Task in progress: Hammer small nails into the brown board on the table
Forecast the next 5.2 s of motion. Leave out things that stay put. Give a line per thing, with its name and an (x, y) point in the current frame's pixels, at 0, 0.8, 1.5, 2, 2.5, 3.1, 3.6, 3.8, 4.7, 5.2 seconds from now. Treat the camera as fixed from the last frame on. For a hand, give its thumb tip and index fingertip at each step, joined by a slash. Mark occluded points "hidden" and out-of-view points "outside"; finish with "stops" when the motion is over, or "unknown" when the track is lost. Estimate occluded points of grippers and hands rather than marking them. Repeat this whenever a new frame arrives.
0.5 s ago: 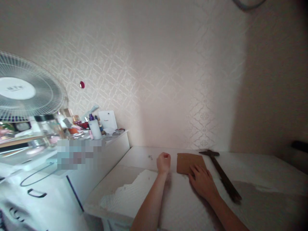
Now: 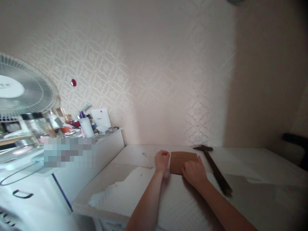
dark hammer with wooden handle: (213, 166) (213, 166) (213, 166) (213, 166) (213, 166) (213, 166) (211, 162) (212, 162) (184, 157) (185, 159)
brown board: (184, 162) (181, 166) (181, 167) (181, 167) (181, 167) (182, 168) (182, 165) (182, 164) (176, 159) (176, 159)
small metal nail: (167, 155) (171, 157) (173, 160) (173, 160) (173, 159) hidden hidden hidden hidden hidden
left hand: (167, 154)/(168, 153) (171, 158)/(172, 157) (172, 159)/(173, 158) (172, 157)/(172, 158) (172, 156)/(173, 157) (171, 156)/(170, 155) (200, 189)/(196, 171) (196, 185)/(197, 172) (183, 173)/(191, 171) (183, 174)/(190, 175)
right hand: (184, 166)/(185, 171) (184, 171)/(185, 177) (184, 171)/(183, 176) (184, 171)/(184, 175) (185, 172)/(183, 174) (193, 164)/(191, 162) (213, 168)/(214, 158) (217, 166)/(215, 159) (185, 163)/(181, 155) (187, 164)/(181, 156)

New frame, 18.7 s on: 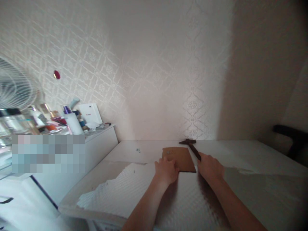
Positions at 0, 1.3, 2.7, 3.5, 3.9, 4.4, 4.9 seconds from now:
small metal nail: hidden (138, 149) (168, 148) (169, 153) (169, 153) (168, 152) hidden
left hand: (179, 168)/(175, 162) (142, 148)/(140, 146) (166, 147)/(167, 146) (167, 152)/(169, 152) (168, 151)/(169, 152) (167, 149)/(167, 150) (175, 172)/(175, 163)
right hand: (201, 160)/(198, 156) (177, 161)/(177, 156) (177, 161)/(176, 156) (178, 162)/(177, 156) (178, 161)/(177, 156) (179, 158)/(178, 153) (203, 161)/(201, 151)

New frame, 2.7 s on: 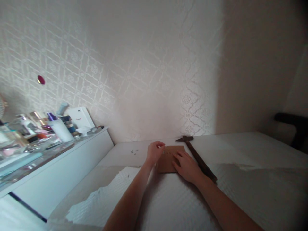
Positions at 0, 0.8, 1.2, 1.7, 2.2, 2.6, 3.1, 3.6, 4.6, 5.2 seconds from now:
dark hammer with wooden handle: (196, 156) (196, 156) (196, 156) (196, 156) (195, 154) (192, 147) (179, 151) stops
left hand: (162, 146)/(163, 145) (164, 152)/(165, 151) (165, 151)/(165, 151) (163, 149)/(164, 149) (171, 172)/(171, 162) (168, 166)/(170, 157) (166, 163)/(168, 156) stops
right hand: (174, 161)/(173, 155) (174, 161)/(174, 155) (174, 161)/(173, 155) (175, 158)/(175, 152) (200, 158)/(199, 148) (196, 150)/(195, 142) (181, 158)/(176, 148) stops

